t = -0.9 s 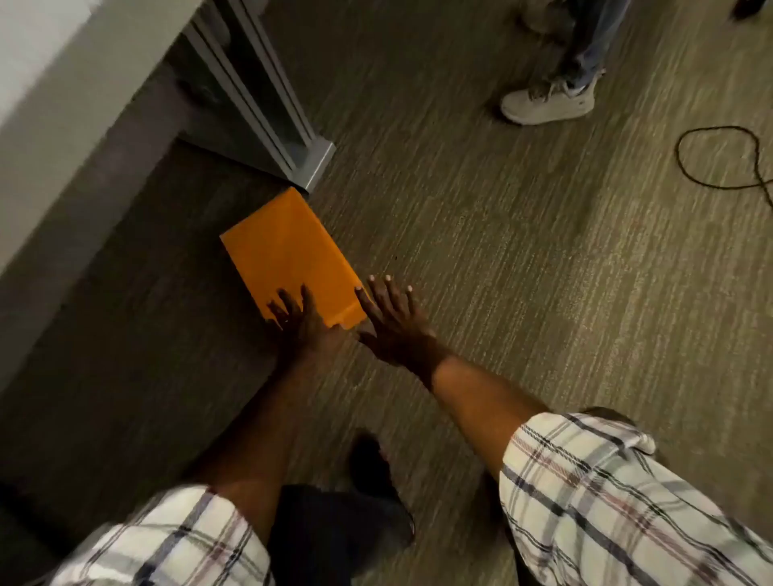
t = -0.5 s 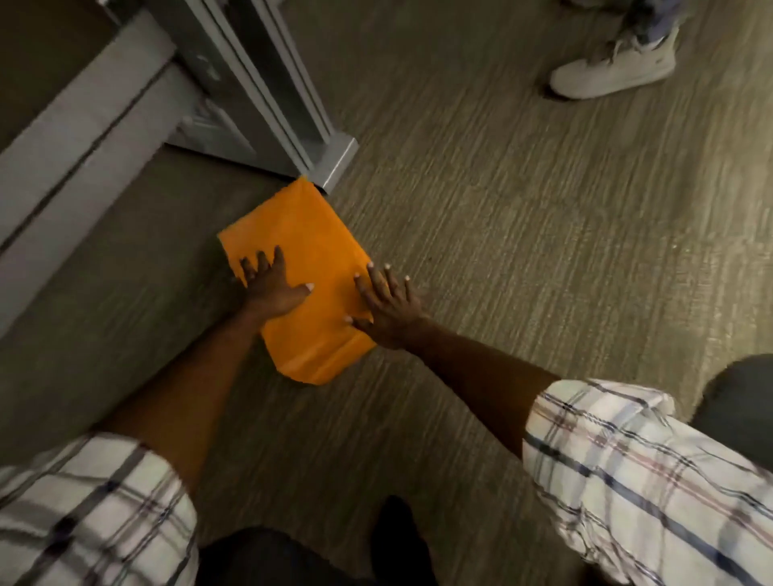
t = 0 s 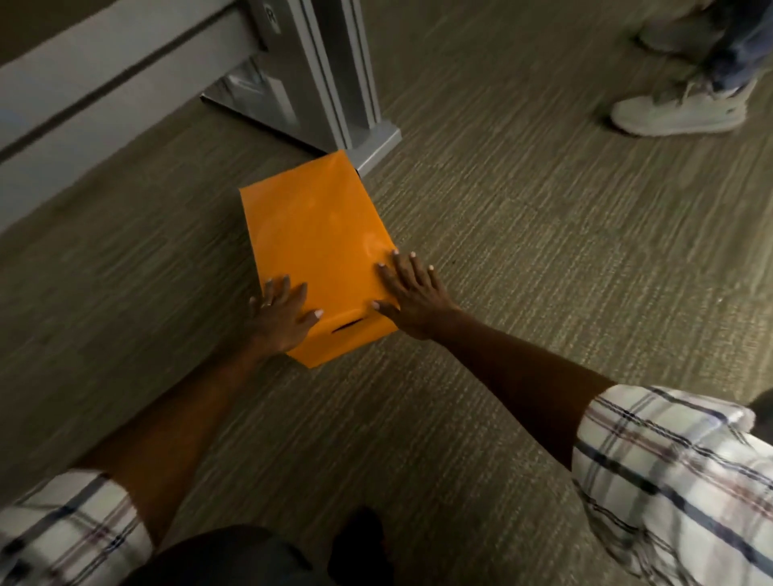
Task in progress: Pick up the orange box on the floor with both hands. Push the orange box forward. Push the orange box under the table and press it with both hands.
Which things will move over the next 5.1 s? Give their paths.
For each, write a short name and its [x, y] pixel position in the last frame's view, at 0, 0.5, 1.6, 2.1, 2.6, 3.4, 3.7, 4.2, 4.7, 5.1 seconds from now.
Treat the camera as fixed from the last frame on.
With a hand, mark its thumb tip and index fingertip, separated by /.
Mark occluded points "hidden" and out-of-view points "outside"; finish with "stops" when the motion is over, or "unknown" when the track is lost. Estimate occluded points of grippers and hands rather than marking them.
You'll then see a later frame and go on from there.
orange box: [321, 254] [330, 252] [163, 319] [80, 448] [111, 463] [41, 473] outside outside outside outside
left hand: [318, 308]/[299, 279] [301, 307]/[284, 303] [100, 469]/[90, 437] outside outside outside outside outside outside outside
right hand: [375, 302]/[384, 261] [379, 270]/[388, 270] [232, 364]/[242, 351] [142, 473]/[157, 453] [144, 492]/[163, 476] [75, 509]/[98, 488] outside outside outside outside

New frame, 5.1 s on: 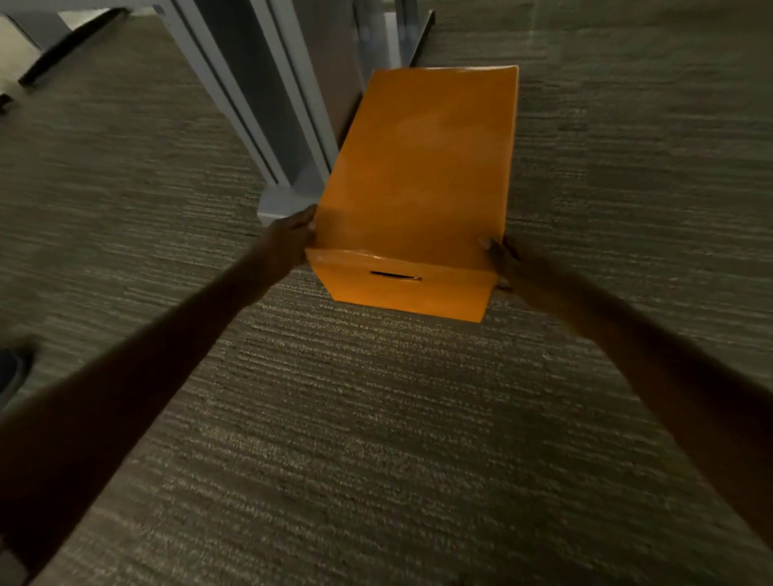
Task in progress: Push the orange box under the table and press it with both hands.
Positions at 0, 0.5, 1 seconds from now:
left hand: [313, 223]/[330, 213] [382, 209]/[389, 178] [385, 209]/[389, 172]
right hand: [479, 239]/[477, 232] [393, 253]/[419, 199] [436, 255]/[442, 196]

